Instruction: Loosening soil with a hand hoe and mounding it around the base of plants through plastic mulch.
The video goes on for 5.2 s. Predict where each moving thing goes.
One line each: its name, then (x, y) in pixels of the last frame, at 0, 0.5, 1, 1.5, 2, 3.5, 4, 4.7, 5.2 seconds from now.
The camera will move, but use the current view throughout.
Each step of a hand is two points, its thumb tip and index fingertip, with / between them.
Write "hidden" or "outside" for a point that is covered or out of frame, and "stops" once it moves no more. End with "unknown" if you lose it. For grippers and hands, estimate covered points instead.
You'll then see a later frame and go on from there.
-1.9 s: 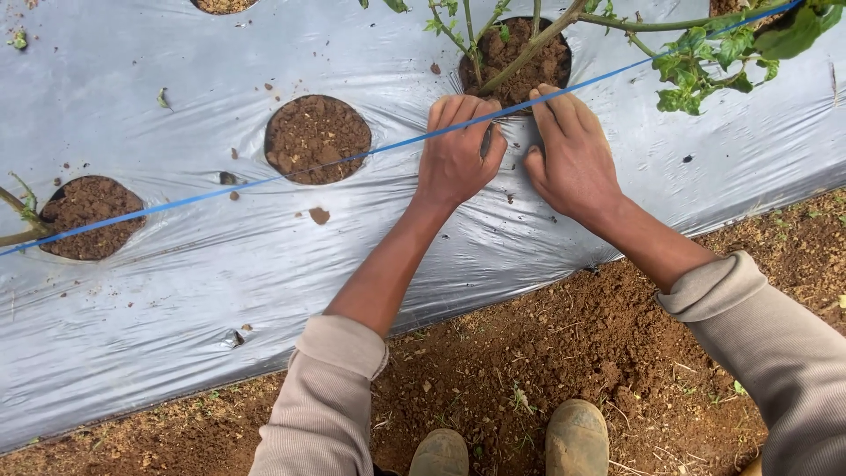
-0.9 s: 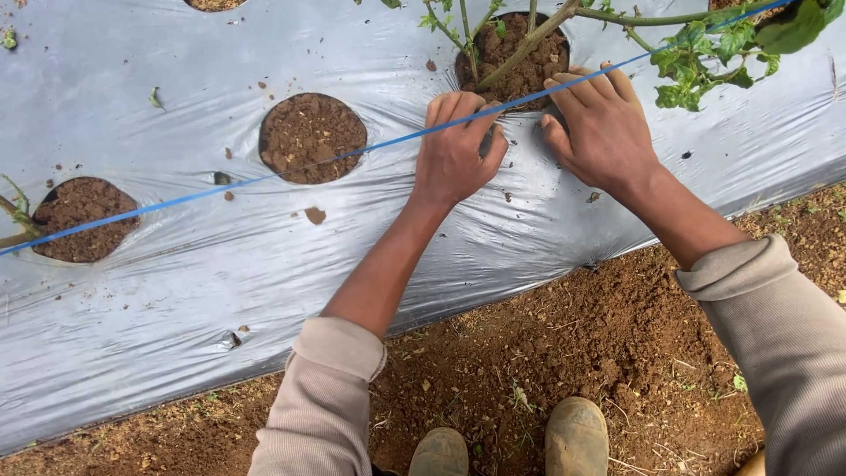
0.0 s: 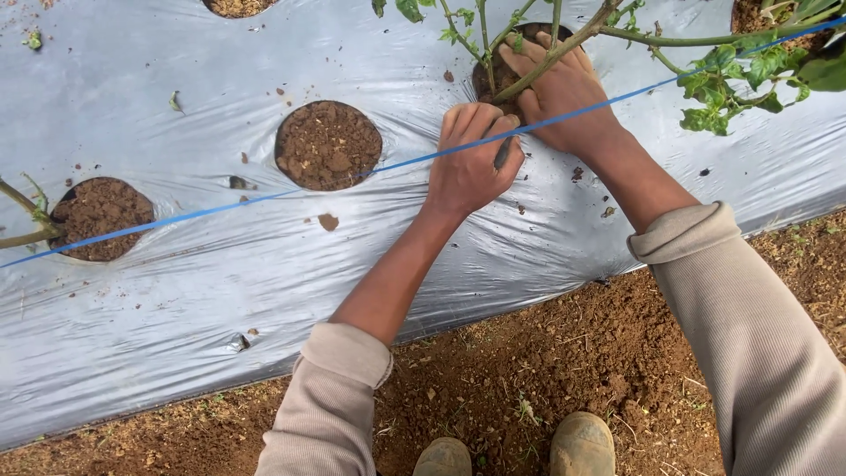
left hand: (510, 133)/(511, 131) (513, 136)/(512, 130) (514, 136)/(513, 130) (513, 135)/(513, 126) (512, 135)/(511, 130) (512, 135)/(512, 126) (510, 136)/(511, 129) (516, 146)/(514, 123) (560, 170)/(554, 134)
right hand: (526, 87)/(503, 51) (545, 107)/(530, 61) (556, 95)/(555, 65) (567, 114)/(569, 68) (548, 94)/(561, 66) (557, 107)/(547, 82) (548, 97)/(557, 107) (576, 225)/(586, 238) (643, 360)/(626, 342)

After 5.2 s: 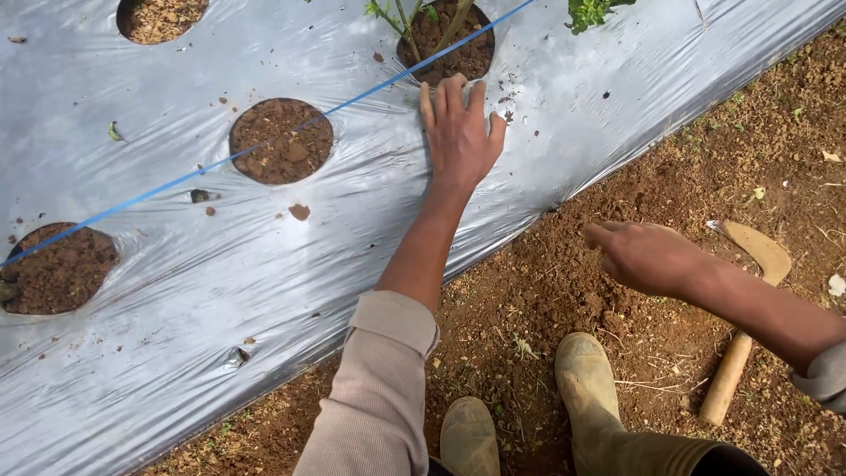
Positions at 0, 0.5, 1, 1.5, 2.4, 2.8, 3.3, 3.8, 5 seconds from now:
hand hoe with curved blade and wooden handle: (751, 321) (751, 321) (821, 314) outside outside outside (843, 256) outside (827, 241)
left hand: (492, 114)/(480, 85) (626, 207)/(625, 188) (591, 237)/(592, 211) (585, 267)/(592, 247) (631, 256)/(630, 220) (629, 258)/(625, 221) stops
right hand: (603, 256)/(586, 248) (702, 345)/(706, 316) (700, 344)/(740, 339) (748, 334)/(754, 330) (742, 301)/(742, 292) (741, 300)/(742, 292) (736, 319)/(734, 306) (731, 287)/(733, 278) (721, 304)/(720, 292)

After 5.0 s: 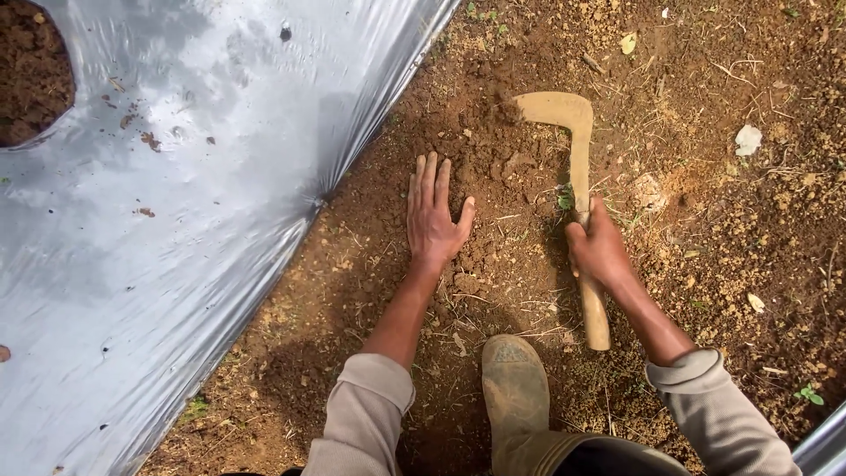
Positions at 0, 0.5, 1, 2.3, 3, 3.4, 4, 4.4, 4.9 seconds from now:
hand hoe with curved blade and wooden handle: (582, 198) (607, 162) (601, 153) (597, 168) (596, 181) (594, 180) (571, 189) (587, 195) (559, 245)
right hand: (574, 234)/(578, 212) (591, 200)/(596, 178) (583, 189)/(585, 172) (588, 198)/(586, 180) (589, 217)/(589, 200) (580, 212)/(582, 196) (556, 219)/(558, 201) (572, 233)/(575, 215) (552, 278)/(553, 257)

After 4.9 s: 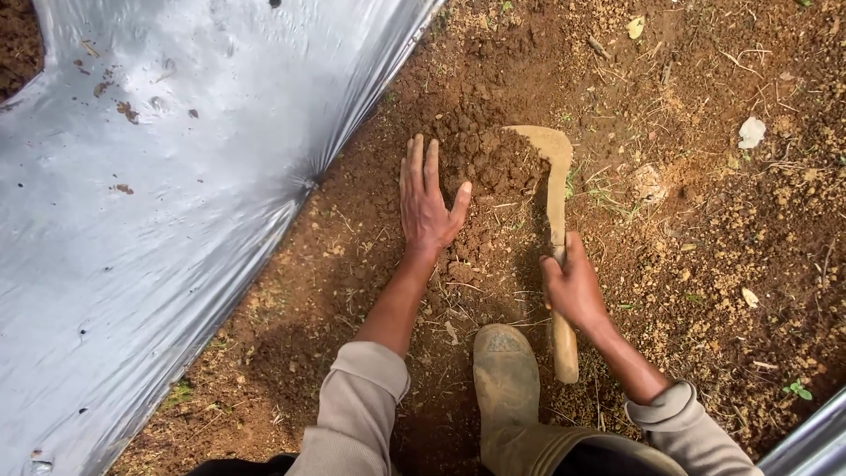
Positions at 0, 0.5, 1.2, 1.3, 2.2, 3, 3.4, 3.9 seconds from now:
hand hoe with curved blade and wooden handle: (558, 233) (678, 131) (666, 119) stops
handful of loose brown soil: (496, 153) (496, 153) (460, 111) (454, 110) (350, 257) outside outside hidden
left hand: (467, 185)/(434, 141) (465, 206)/(427, 167) (479, 149)/(446, 115) (477, 151)/(449, 114) (398, 158)/(394, 121) outside outside outside
right hand: (550, 267)/(551, 245) (659, 172)/(666, 162) (497, 119)/(489, 87) (488, 134)/(475, 103) (459, 162)/(440, 135) (59, 38)/outside outside outside

